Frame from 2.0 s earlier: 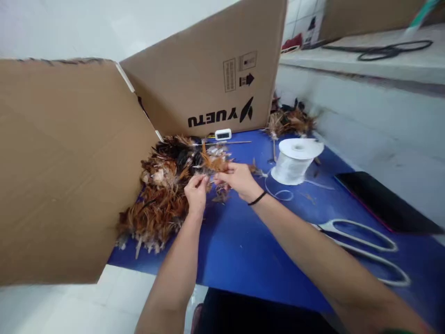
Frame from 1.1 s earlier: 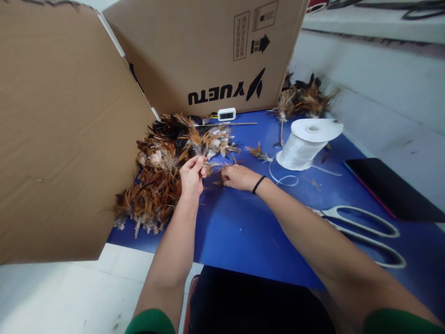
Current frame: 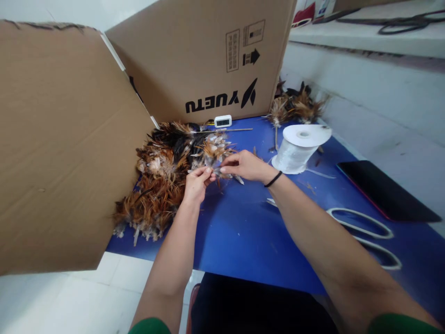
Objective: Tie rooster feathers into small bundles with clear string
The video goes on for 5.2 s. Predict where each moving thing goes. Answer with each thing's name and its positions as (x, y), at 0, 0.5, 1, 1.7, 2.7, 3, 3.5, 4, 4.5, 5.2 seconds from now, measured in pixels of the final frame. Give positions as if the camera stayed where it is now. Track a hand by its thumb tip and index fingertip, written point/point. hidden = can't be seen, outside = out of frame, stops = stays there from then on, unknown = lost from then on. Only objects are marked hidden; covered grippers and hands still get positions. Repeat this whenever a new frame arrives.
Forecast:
orange-brown rooster feather bundle: (215, 160) (215, 159) (216, 158) (215, 158) (221, 164) (222, 163) (220, 161) (201, 153) (196, 151) (199, 143)
small dark brown feather: hidden hidden hidden hidden (219, 198) (219, 198) (219, 198) (219, 198) (223, 194) (232, 199)
left hand: (214, 168)/(212, 169) (216, 169)/(212, 170) (216, 169)/(213, 170) (217, 170)/(214, 172) (222, 173)/(218, 176) (222, 175)/(218, 177) (220, 175)/(216, 178) (210, 168)/(208, 171) (202, 163)/(200, 167) (206, 158)/(202, 164)
right hand: (222, 170)/(221, 170) (222, 162)/(222, 166) (217, 162)/(220, 166) (220, 164)/(218, 167) (222, 169)/(221, 170) (224, 166)/(223, 168) (235, 144)/(233, 140) (229, 179)/(226, 181) (224, 193)/(223, 197) (231, 197)/(227, 199)

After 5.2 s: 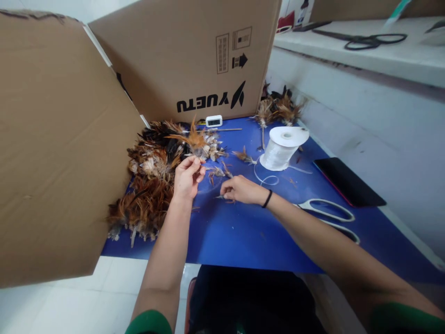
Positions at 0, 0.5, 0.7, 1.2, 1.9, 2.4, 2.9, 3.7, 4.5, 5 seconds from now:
orange-brown rooster feather bundle: (195, 144) (202, 159) (205, 166) (201, 169) (161, 157) (161, 156) (168, 154) (180, 158) (195, 164) (197, 164)
left hand: (202, 159)/(198, 164) (205, 172)/(202, 177) (208, 174)/(205, 179) (205, 175)/(203, 180) (176, 168)/(177, 173) (175, 166)/(174, 174) (178, 166)/(177, 173) (188, 168)/(185, 174) (195, 172)/(195, 178) (196, 172)/(196, 180)
right hand: (225, 194)/(221, 196) (236, 169)/(233, 170) (233, 179)/(235, 180) (229, 188)/(228, 189) (209, 169)/(206, 172) (201, 161)/(200, 163) (206, 166)/(204, 166) (199, 155)/(205, 150) (198, 161)/(201, 162) (197, 163)/(201, 164)

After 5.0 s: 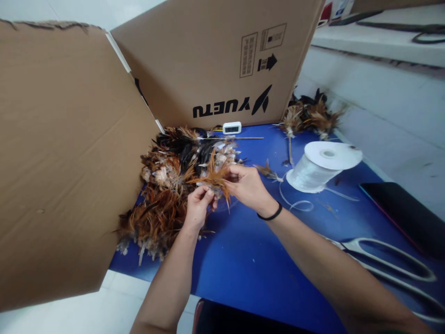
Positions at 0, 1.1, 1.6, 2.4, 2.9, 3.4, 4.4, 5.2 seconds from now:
orange-brown rooster feather bundle: (214, 181) (211, 179) (174, 175) (170, 168) (172, 168) (174, 169) (178, 169) (179, 166)
left hand: (213, 190)/(212, 198) (214, 192)/(212, 198) (191, 186)/(187, 192) (185, 182)/(181, 189) (186, 182)/(182, 188) (187, 183)/(184, 188) (189, 182)/(187, 187) (190, 182)/(188, 187)
right hand: (216, 181)/(219, 182) (221, 174)/(221, 174) (225, 185)/(222, 186) (214, 179)/(212, 182) (225, 167)/(228, 167) (229, 174)/(223, 174) (224, 193)/(220, 196) (228, 162)/(226, 163)

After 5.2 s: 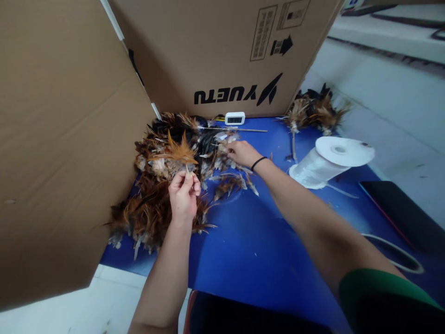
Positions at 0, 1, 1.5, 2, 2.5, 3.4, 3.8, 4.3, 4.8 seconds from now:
orange-brown rooster feather bundle: (181, 155) (214, 166) (206, 161) (206, 165) (208, 165) (210, 167) (212, 169) (215, 172) (184, 159)
left hand: (195, 173)/(191, 179) (217, 179)/(212, 183) (210, 176)/(205, 179) (211, 179)/(206, 183) (213, 182)/(210, 185) (216, 188)/(214, 188) (218, 191)/(213, 192) (217, 186)/(210, 190) (198, 175)/(191, 179)
right hand: (230, 154)/(227, 155) (218, 166)/(222, 164) (227, 161)/(230, 159) (219, 169)/(220, 165) (220, 171)/(220, 166) (222, 175)/(223, 173) (223, 176)/(224, 172) (234, 176)/(231, 173) (223, 181)/(218, 182)

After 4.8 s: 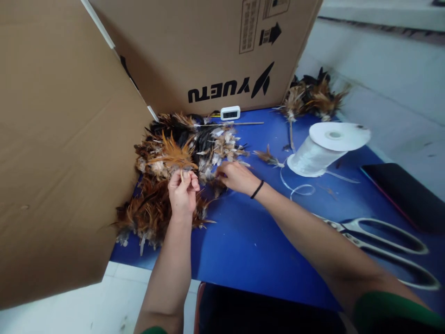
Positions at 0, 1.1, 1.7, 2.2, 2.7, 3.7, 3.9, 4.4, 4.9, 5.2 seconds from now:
orange-brown rooster feather bundle: (178, 158) (194, 160) (200, 160) (201, 160) (201, 160) (219, 171) (221, 170) (213, 168) (226, 151) (260, 155)
left hand: (192, 171)/(187, 176) (204, 175)/(199, 181) (208, 178)/(207, 183) (208, 178)/(208, 183) (207, 176)/(204, 181) (217, 182)/(218, 186) (217, 182)/(218, 186) (221, 187)/(216, 190) (240, 186)/(228, 186) (266, 179)/(257, 182)
right hand: (220, 176)/(216, 177) (209, 166)/(204, 172) (211, 168)/(214, 176) (212, 168)/(213, 176) (213, 166)/(208, 168) (219, 181)/(222, 191) (223, 183)/(225, 195) (251, 205)/(247, 206) (328, 210)/(313, 206) (294, 187)/(291, 192)

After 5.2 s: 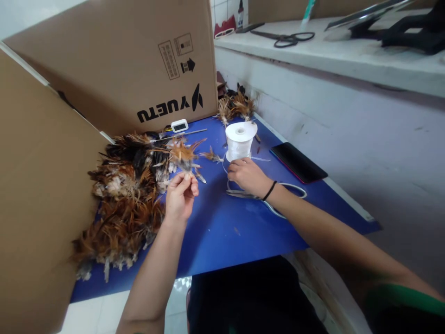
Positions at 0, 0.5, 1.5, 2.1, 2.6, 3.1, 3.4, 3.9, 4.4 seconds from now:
orange-brown rooster feather bundle: (184, 158) (194, 169) (208, 170) (211, 172) (217, 179) (207, 173) (215, 179) (201, 164) (200, 167)
clear string: (228, 174) (216, 177) (214, 183) (212, 181) (205, 178) (202, 182) (201, 179) (195, 178) (193, 178)
left hand: (192, 175)/(189, 178) (199, 181)/(197, 183) (208, 184)/(206, 187) (207, 185)/(207, 192) (207, 186)/(206, 194) (201, 183)/(202, 187) (205, 186)/(205, 193) (192, 178)/(195, 184) (191, 179)/(196, 181)
right hand: (230, 176)/(230, 180) (221, 177)/(218, 180) (217, 182)/(216, 186) (218, 179)/(220, 182) (205, 172)/(206, 174) (207, 183)/(206, 186) (201, 175)/(202, 177) (200, 177)/(199, 182) (197, 177)/(193, 180)

